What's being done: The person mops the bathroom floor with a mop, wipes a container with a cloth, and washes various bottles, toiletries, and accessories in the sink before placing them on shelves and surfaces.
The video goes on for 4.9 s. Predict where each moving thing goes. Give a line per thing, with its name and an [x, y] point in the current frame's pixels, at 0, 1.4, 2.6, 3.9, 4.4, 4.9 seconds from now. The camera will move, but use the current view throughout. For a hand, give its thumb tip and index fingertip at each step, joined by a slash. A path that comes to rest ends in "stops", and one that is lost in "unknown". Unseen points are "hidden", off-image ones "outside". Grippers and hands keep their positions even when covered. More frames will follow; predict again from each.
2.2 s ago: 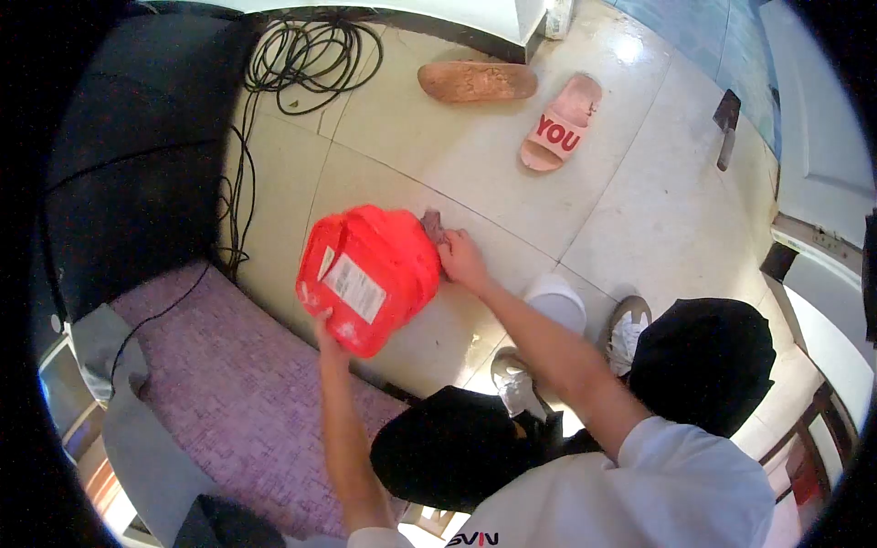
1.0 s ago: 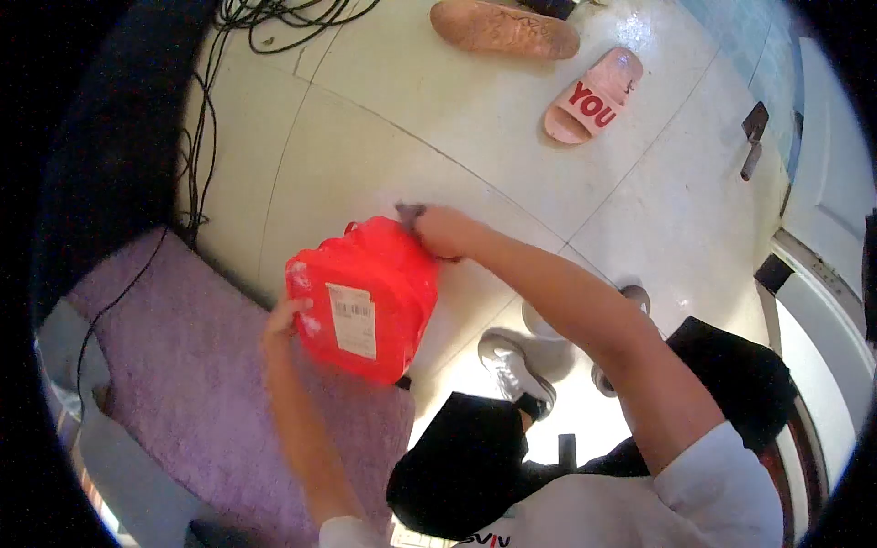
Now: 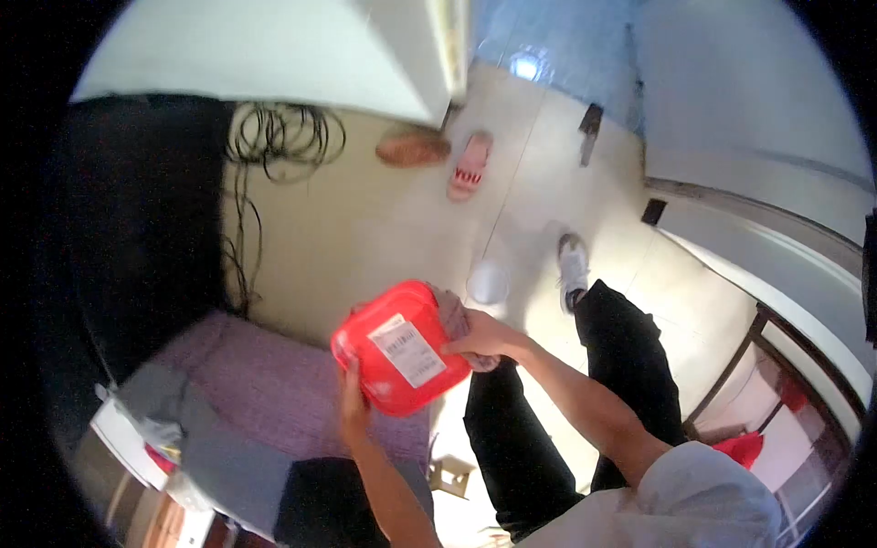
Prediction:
red plastic container: [400, 348] [581, 66] [522, 47] stops
mauve cleaning cloth: [459, 325] [578, 50] hidden hidden hidden hidden
left hand: [353, 354]/[357, 337] [558, 23]/[568, 27] unknown
right hand: [448, 348]/[453, 318] [595, 29]/[593, 36] unknown

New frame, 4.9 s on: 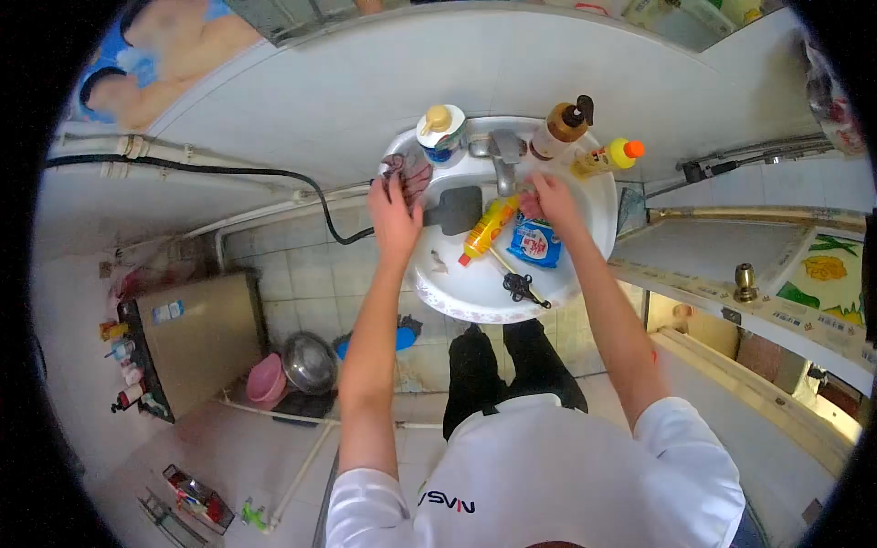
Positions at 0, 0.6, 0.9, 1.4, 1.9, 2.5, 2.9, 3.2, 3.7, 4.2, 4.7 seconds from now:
mauve cleaning cloth: [408, 178] [408, 211] stops
blue detergent bag: [534, 242] [554, 230] [624, 278] [647, 381] stops
yellow bottle with red cap: [488, 229] [488, 229] [493, 220] [497, 241] [497, 241] [497, 241] [497, 241] [497, 241] [497, 241] [493, 239] [492, 256]
cream-handled brush: [510, 274] [510, 274] [510, 274] [510, 274] [510, 274] [510, 274] [503, 285] [522, 272] [498, 253] [534, 243] [529, 254]
black hair tie: [518, 286] [518, 286] [518, 286] [518, 286] [518, 286] [518, 286] [517, 310] [518, 288] [496, 249] [528, 242] [524, 262]
left hand: [418, 204]/[398, 177] [504, 285]/[495, 267] [507, 256]/[493, 242] [475, 303]/[469, 289] [470, 348]/[464, 329] [502, 368]/[481, 360] [483, 340]/[473, 331] [476, 287]/[471, 282] [488, 215]/[491, 214] [493, 257]/[484, 240] [495, 240]/[502, 245]
right hand: [535, 176]/[534, 186] [568, 238]/[571, 235] [644, 306]/[646, 301] [656, 384]/[656, 387] [640, 372]/[643, 374] [611, 368]/[604, 366] [530, 314]/[536, 302] [512, 285]/[515, 276] [495, 234]/[488, 243] [532, 240]/[538, 237] [502, 254]/[499, 228]

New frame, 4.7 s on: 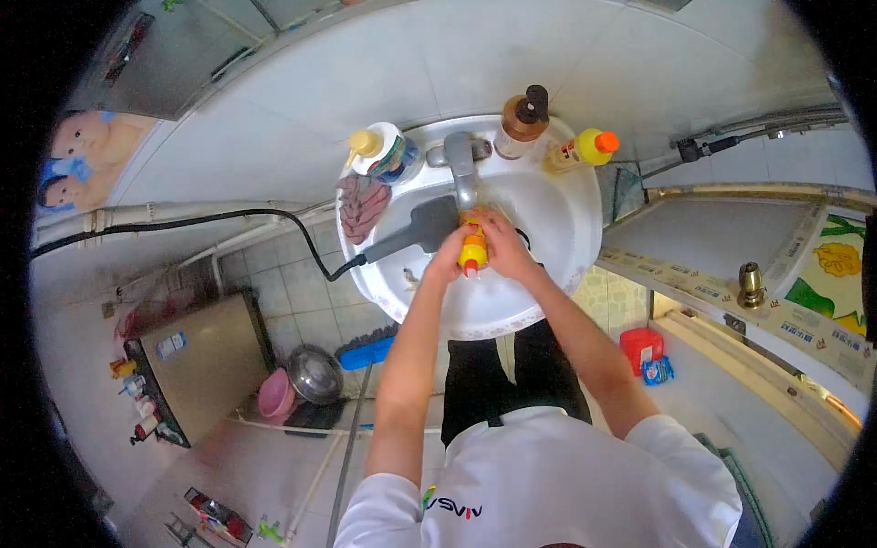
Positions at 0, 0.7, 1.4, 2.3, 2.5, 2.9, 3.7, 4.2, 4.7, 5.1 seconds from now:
yellow bottle with red cap: [473, 245] [456, 226] [472, 226] [433, 269] [428, 280] [425, 276] [464, 222] [475, 249] [503, 266] [483, 243]
pale yellow bottle with orange cap: [580, 151] [580, 151] [580, 151] [501, 227] [475, 226] [472, 226] [537, 271] [601, 327] [629, 324] [611, 312]
cream-handled brush: [518, 239] [509, 260] [509, 260] [509, 260] [509, 260] [509, 260] hidden hidden hidden hidden
left hand: [474, 225]/[484, 231] [456, 222]/[445, 216] [448, 208]/[461, 202] [432, 252]/[422, 246] [430, 262]/[418, 253] [423, 256]/[414, 249] [463, 204]/[469, 212] [484, 240]/[472, 231] [520, 264]/[509, 249] [501, 253]/[489, 230]
right hand: [483, 242]/[477, 211] [484, 227]/[478, 214] [525, 204]/[527, 199] [508, 215]/[504, 207] [486, 208]/[479, 206] [504, 204]/[471, 203] [526, 280]/[555, 256] [585, 333]/[606, 313] [617, 337]/[634, 312] [593, 328]/[611, 301]

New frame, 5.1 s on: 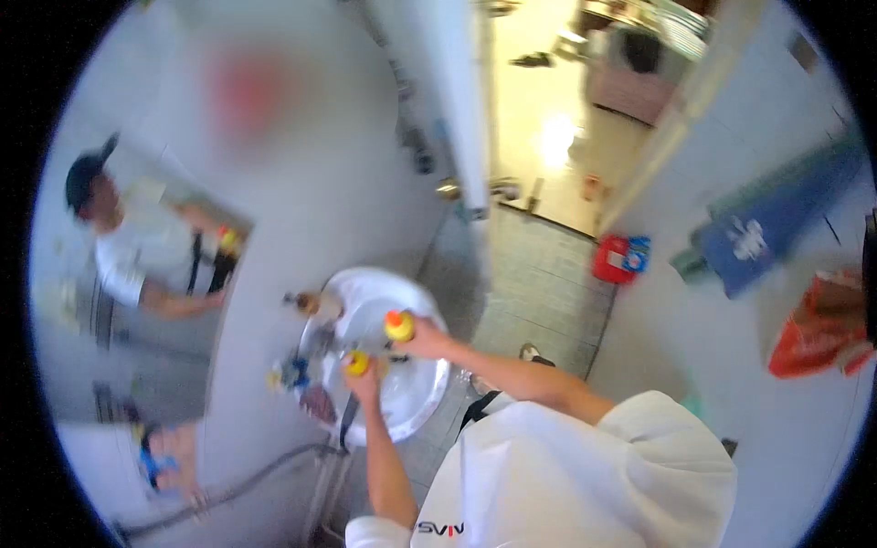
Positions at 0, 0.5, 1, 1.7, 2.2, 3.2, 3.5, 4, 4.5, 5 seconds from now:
yellow bottle with red cap: [359, 364] [370, 351] [369, 371] outside hidden outside outside outside stops
pale yellow bottle with orange cap: [399, 327] [372, 320] [371, 335] outside hidden hidden hidden outside stops
cream-handled brush: hidden hidden hidden hidden hidden hidden hidden hidden [381, 360] [384, 340]
right hand: [393, 345]/[395, 323] [350, 345]/[346, 329] [346, 358]/[344, 346] outside unknown

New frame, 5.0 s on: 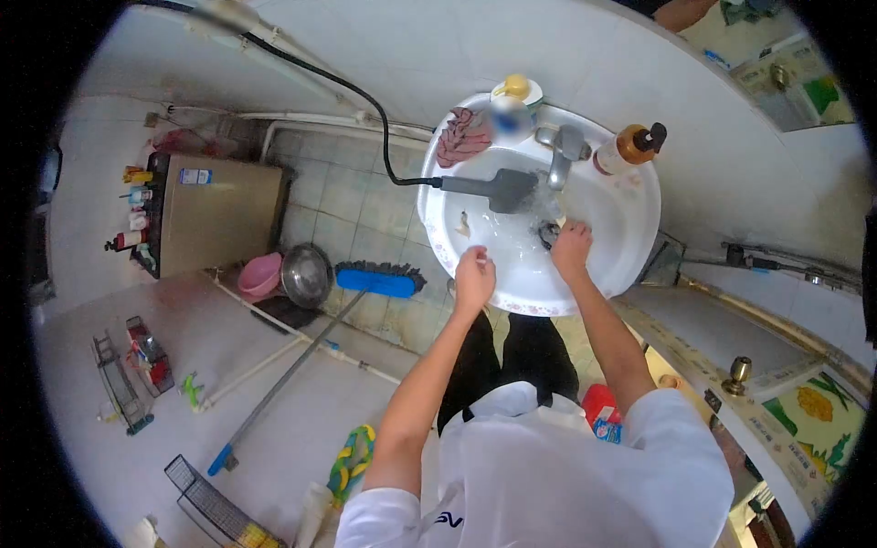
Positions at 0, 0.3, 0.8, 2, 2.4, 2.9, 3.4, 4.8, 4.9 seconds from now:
red and white pump bottle: [127, 240] [127, 240] [127, 240] [127, 240] [127, 240] [127, 240] [125, 245] [169, 317] [172, 313]
dark blue pump bottle: [119, 248] [119, 248] [119, 248] [119, 248] [119, 248] [119, 248] [119, 248] [99, 264] [131, 253]
left hand: [489, 260]/[483, 253] [432, 282]/[426, 275] [380, 307]/[378, 302] [318, 363]/[321, 363] [326, 359]/[326, 362] [276, 309]/[277, 311] [175, 263]/[175, 264] [161, 307]/[160, 320] [166, 304]/[164, 315]
right hand: [560, 241]/[566, 228] [466, 236]/[463, 212] [593, 222]/[599, 216] [522, 259]/[526, 252] [451, 245]/[449, 226] [206, 186]/[205, 179] [121, 253]/[115, 240] [97, 257]/[101, 263] [133, 260]/[133, 246]

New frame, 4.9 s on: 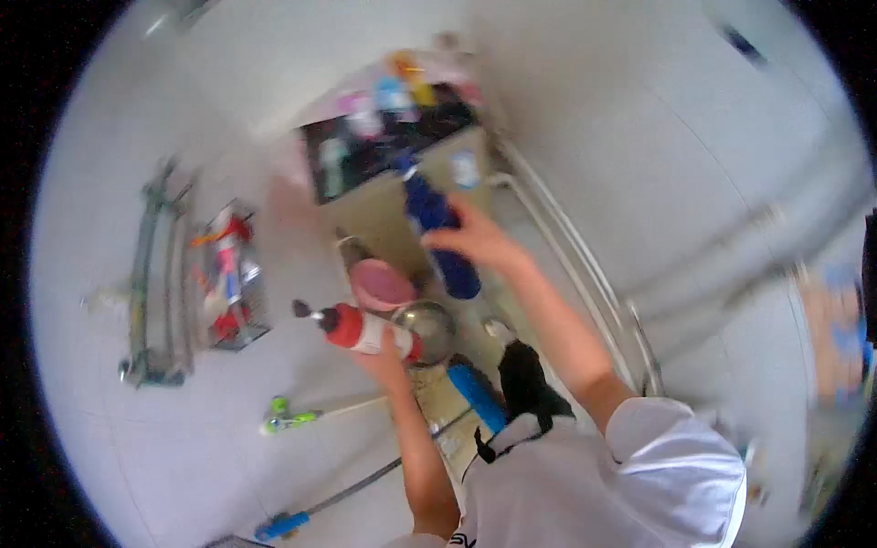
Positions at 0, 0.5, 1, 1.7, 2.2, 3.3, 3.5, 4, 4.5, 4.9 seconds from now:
gray handheld shower head: [676, 468] [676, 468] [676, 468] [683, 474] [703, 475] [702, 429] [700, 431] stops
red and white pump bottle: [370, 333] [600, 442] [653, 503] [625, 506] [618, 491] [611, 482] [612, 488] [616, 491] [657, 509] [665, 490]
dark blue pump bottle: [440, 233] [666, 498] [669, 509] [680, 508] [690, 507] [690, 507] [690, 507] [690, 507] [679, 499] [685, 501]
left hand: [386, 328]/[355, 324] [617, 454]/[612, 435] [669, 512]/[666, 498] [642, 513]/[635, 494] [636, 498]/[632, 485] [629, 488]/[623, 473] [630, 493]/[624, 478] [633, 497]/[627, 479] [675, 515]/[669, 504] [679, 497]/[677, 483]
right hand: [430, 245]/[431, 210] [654, 512]/[674, 495] [659, 513]/[665, 497] [680, 473]/[683, 469] [698, 475]/[701, 468] [688, 447]/[691, 443] [685, 456]/[688, 452] [683, 483]/[690, 473] [669, 505]/[682, 493] [672, 509]/[683, 500]

